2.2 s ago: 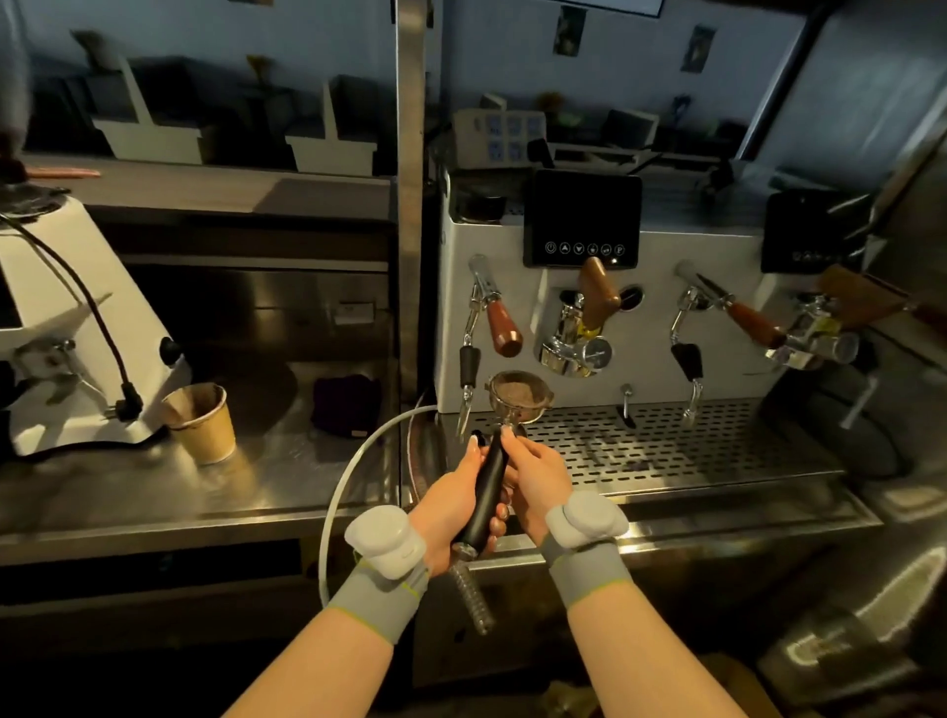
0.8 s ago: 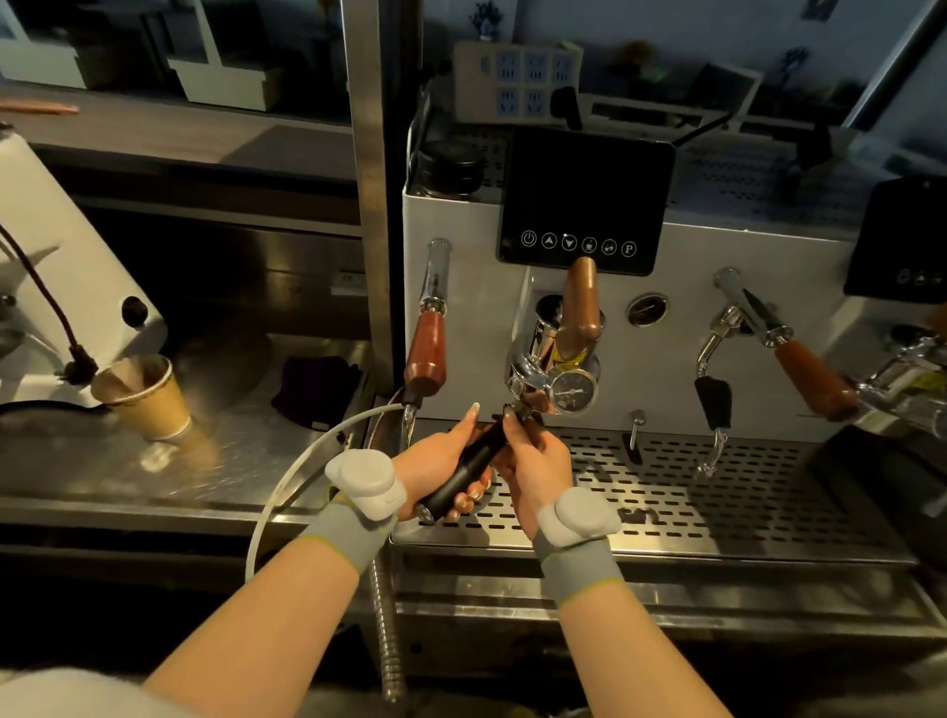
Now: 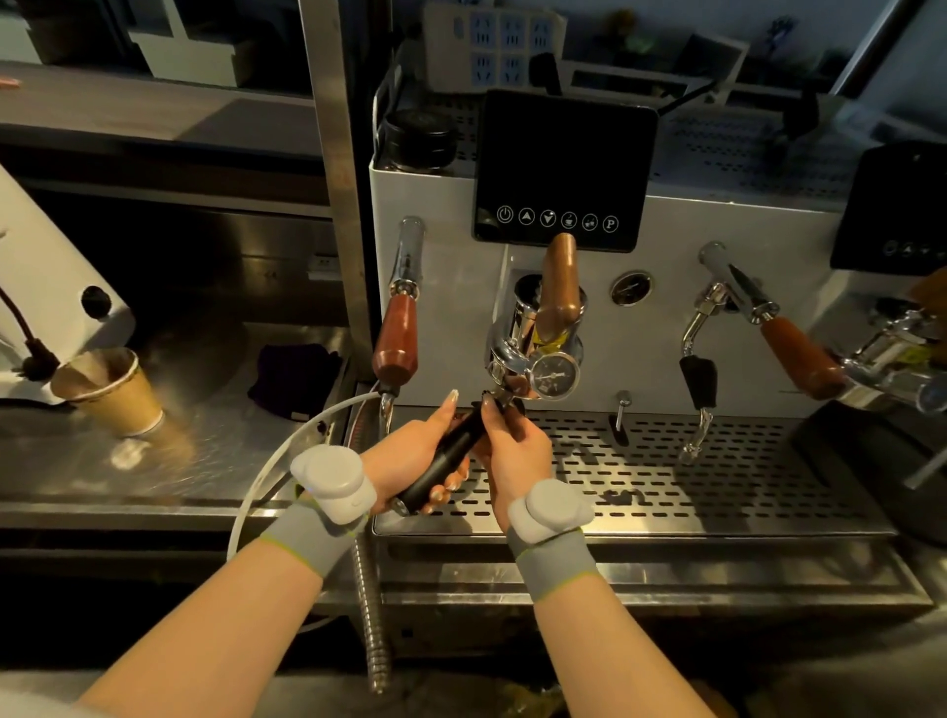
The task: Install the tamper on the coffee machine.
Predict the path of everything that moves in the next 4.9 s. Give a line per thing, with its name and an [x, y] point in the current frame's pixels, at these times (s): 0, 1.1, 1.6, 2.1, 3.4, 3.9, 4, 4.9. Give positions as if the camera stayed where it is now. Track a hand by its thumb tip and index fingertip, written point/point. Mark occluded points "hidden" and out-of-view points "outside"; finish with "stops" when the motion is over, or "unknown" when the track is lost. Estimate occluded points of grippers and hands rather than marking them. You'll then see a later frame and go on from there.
portafilter with black handle: [471, 428] [461, 459] [463, 455] [468, 435] [468, 454] [460, 447] [463, 444] [474, 432]
left hand: [467, 392]/[469, 471] [459, 425]/[455, 503] [458, 423]/[458, 499] [469, 399]/[468, 475] [470, 415]/[471, 500] [461, 408]/[461, 490] [465, 406]/[467, 489] [472, 394]/[478, 476]
right hand: [483, 403]/[479, 399] [468, 435]/[463, 430] [470, 428]/[463, 422] [483, 407]/[476, 399] [476, 421]/[472, 418] [471, 414]/[467, 410] [478, 414]/[472, 408] [485, 401]/[484, 395]

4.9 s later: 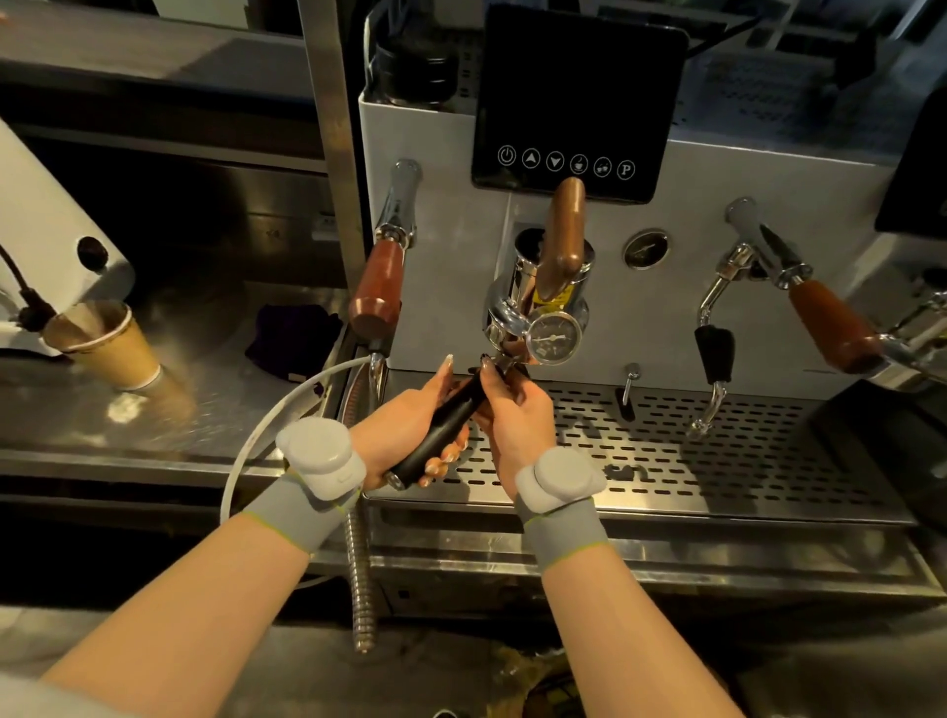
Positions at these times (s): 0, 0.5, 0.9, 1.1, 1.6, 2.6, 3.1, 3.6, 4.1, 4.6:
portafilter with black handle: [468, 398] [464, 389] [464, 391] [465, 391] [464, 393] [465, 393] [478, 403] [522, 417] [531, 412] [532, 404]
left hand: [466, 357]/[468, 443] [459, 346]/[459, 433] [456, 350]/[460, 433] [456, 351]/[459, 430] [457, 356]/[459, 437] [457, 351]/[459, 429] [469, 369]/[489, 442] [489, 390]/[547, 441] [500, 391]/[554, 435] [483, 397]/[519, 444]
right hand: [482, 366]/[480, 360] [480, 360]/[474, 352] [478, 362]/[473, 357] [481, 363]/[475, 355] [481, 365]/[476, 358] [489, 360]/[475, 354] [498, 365]/[478, 361] [517, 369]/[490, 374] [529, 370]/[501, 380] [585, 389]/[567, 405]

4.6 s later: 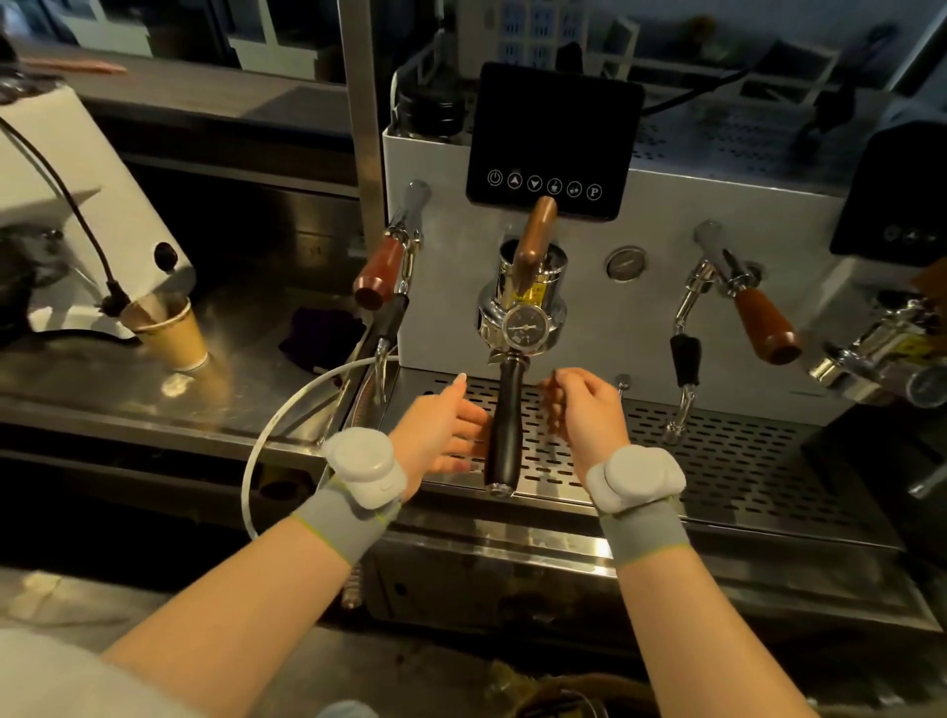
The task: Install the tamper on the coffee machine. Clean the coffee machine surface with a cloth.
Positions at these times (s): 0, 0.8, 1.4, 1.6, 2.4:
dark purple cloth: [321, 338] [321, 338] [320, 335] [325, 345] [296, 401]
left hand: [466, 375]/[495, 419] [252, 346]/[279, 366] [308, 319]/[296, 340] [319, 323]/[304, 351] [277, 390]/[281, 389]
right hand: [557, 375]/[537, 386] [292, 356]/[275, 355] [330, 319]/[357, 334] [324, 319]/[354, 341] [300, 397]/[338, 382]

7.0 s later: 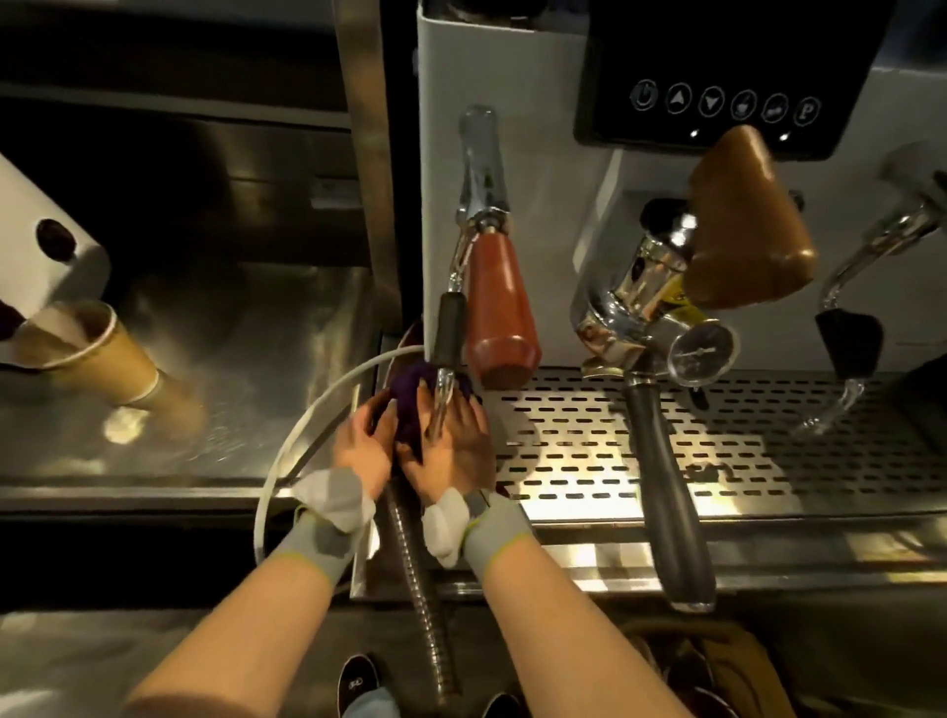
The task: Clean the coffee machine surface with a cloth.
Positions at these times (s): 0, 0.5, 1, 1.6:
dark purple cloth: [420, 403] [325, 349] [313, 330] [302, 330]
left hand: [416, 407]/[396, 400] [308, 352]/[307, 323] [284, 299]/[289, 325] [277, 319]/[291, 332]

